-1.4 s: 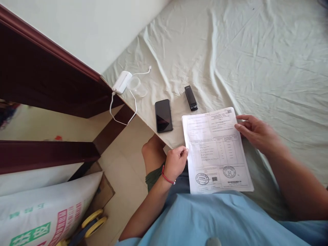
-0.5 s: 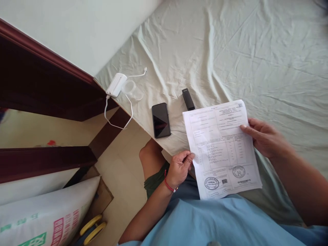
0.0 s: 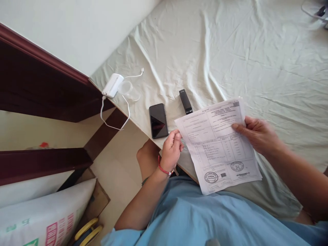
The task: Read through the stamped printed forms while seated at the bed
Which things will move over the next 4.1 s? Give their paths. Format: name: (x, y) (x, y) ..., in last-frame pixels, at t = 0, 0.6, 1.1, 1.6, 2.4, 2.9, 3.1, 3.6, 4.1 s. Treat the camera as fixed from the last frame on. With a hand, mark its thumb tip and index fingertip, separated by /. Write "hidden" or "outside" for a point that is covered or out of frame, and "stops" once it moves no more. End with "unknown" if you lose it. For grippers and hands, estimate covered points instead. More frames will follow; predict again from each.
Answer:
stack of stamped printed forms: (218, 145) (217, 148) (222, 152) (220, 151) (219, 140) (220, 140) (220, 141) (221, 146) (213, 142)
left hand: (181, 132)/(182, 132) (182, 131)/(180, 141) (189, 133)/(186, 142) (187, 129)/(187, 134) (188, 120)/(187, 120) (188, 121)/(187, 120) (187, 120)/(187, 120) (186, 128)/(188, 133) (178, 128)/(177, 132)
right hand: (231, 125)/(228, 125) (231, 116)/(230, 108) (183, 122)/(184, 126) (191, 116)/(193, 121) (196, 106)/(196, 109) (200, 112)/(181, 112) (198, 111)/(182, 112) (231, 116)/(232, 105) (227, 123)/(232, 130)

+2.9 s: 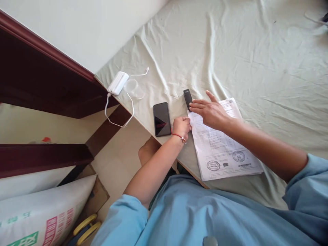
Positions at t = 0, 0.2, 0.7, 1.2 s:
left hand: (191, 121)/(190, 120) (190, 120)/(190, 120) (189, 128)/(190, 132) (181, 127)/(179, 131)
right hand: (203, 112)/(184, 112) (201, 111)/(185, 112) (233, 118)/(234, 107) (229, 123)/(234, 131)

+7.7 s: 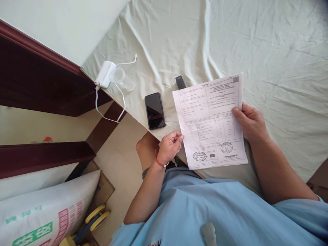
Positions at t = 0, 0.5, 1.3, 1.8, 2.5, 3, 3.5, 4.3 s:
right hand: (232, 108)/(227, 108) (230, 110)/(228, 115) stops

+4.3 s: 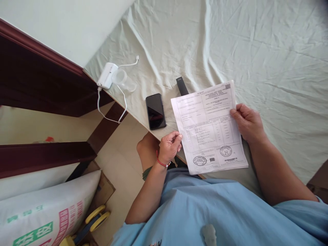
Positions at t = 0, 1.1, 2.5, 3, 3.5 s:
stack of stamped printed forms: (209, 128) (210, 131) (208, 143) (207, 143) (212, 137)
right hand: (229, 110)/(228, 114) (229, 112)/(232, 115) (221, 145)/(214, 144) (232, 110)/(232, 113) (228, 115)/(239, 120)

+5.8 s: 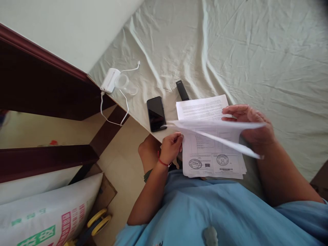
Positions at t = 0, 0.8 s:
right hand: (247, 108)/(231, 109) (230, 111)/(231, 113)

